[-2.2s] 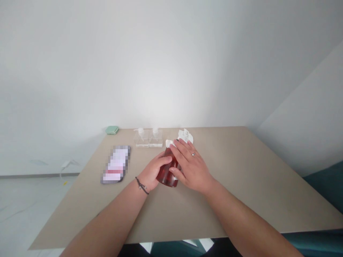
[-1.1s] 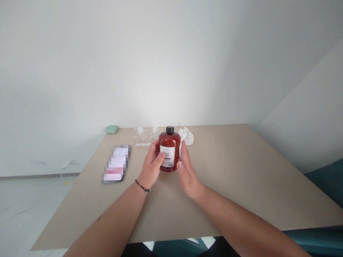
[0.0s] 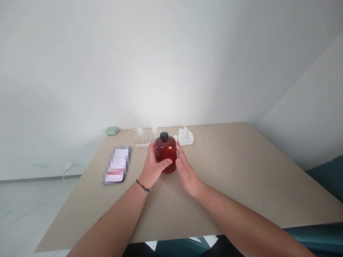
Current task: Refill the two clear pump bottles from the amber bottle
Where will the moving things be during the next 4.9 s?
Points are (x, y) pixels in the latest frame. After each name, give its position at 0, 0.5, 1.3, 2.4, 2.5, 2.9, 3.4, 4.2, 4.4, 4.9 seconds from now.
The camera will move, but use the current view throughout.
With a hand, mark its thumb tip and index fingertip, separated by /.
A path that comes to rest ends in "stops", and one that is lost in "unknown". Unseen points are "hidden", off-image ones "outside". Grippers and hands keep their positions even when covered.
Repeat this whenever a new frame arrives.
crumpled white tissue: (176, 143) hidden hidden hidden hidden hidden (174, 165) (205, 134) (210, 131) (203, 140)
left hand: (171, 157)/(162, 141) (162, 155)/(160, 142) (163, 154)/(163, 144) (172, 160)/(165, 143) (172, 166)/(168, 146) (167, 166)/(169, 150) unknown
right hand: (175, 159)/(175, 140) (181, 152)/(164, 147) (177, 154)/(165, 146) (178, 152)/(166, 143) (180, 147)/(164, 150) (182, 145)/(163, 151) (183, 146)/(165, 150) (211, 133)/(206, 131) (207, 135)/(208, 132) (183, 152)/(182, 139)

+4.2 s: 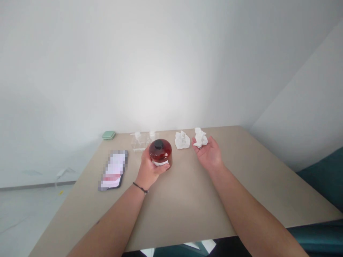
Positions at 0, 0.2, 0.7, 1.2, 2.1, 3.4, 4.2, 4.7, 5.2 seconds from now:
amber bottle with black cap: (161, 154) (162, 154) (165, 155) (172, 151) (169, 137) stops
left hand: (170, 163)/(159, 144) (171, 162)/(162, 144) (172, 161)/(162, 144) (167, 160)/(160, 143) (144, 153)/(142, 151) (147, 153)/(148, 151) (149, 148)/(144, 138) (146, 147)/(144, 138) (145, 150)/(141, 137)
right hand: (207, 136)/(202, 134) (203, 139)/(204, 136) (180, 155)/(178, 142) (169, 164)/(178, 139) (165, 144)/(173, 128) stops

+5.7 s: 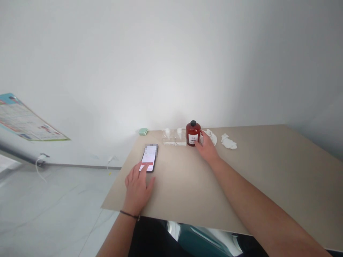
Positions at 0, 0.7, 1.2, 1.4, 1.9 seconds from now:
left hand: (151, 176)/(148, 164) (158, 179)/(149, 164) stops
right hand: (195, 141)/(200, 131) (208, 153)/(212, 141) (215, 162)/(215, 150) (211, 164)/(210, 153) (209, 164)/(208, 155)

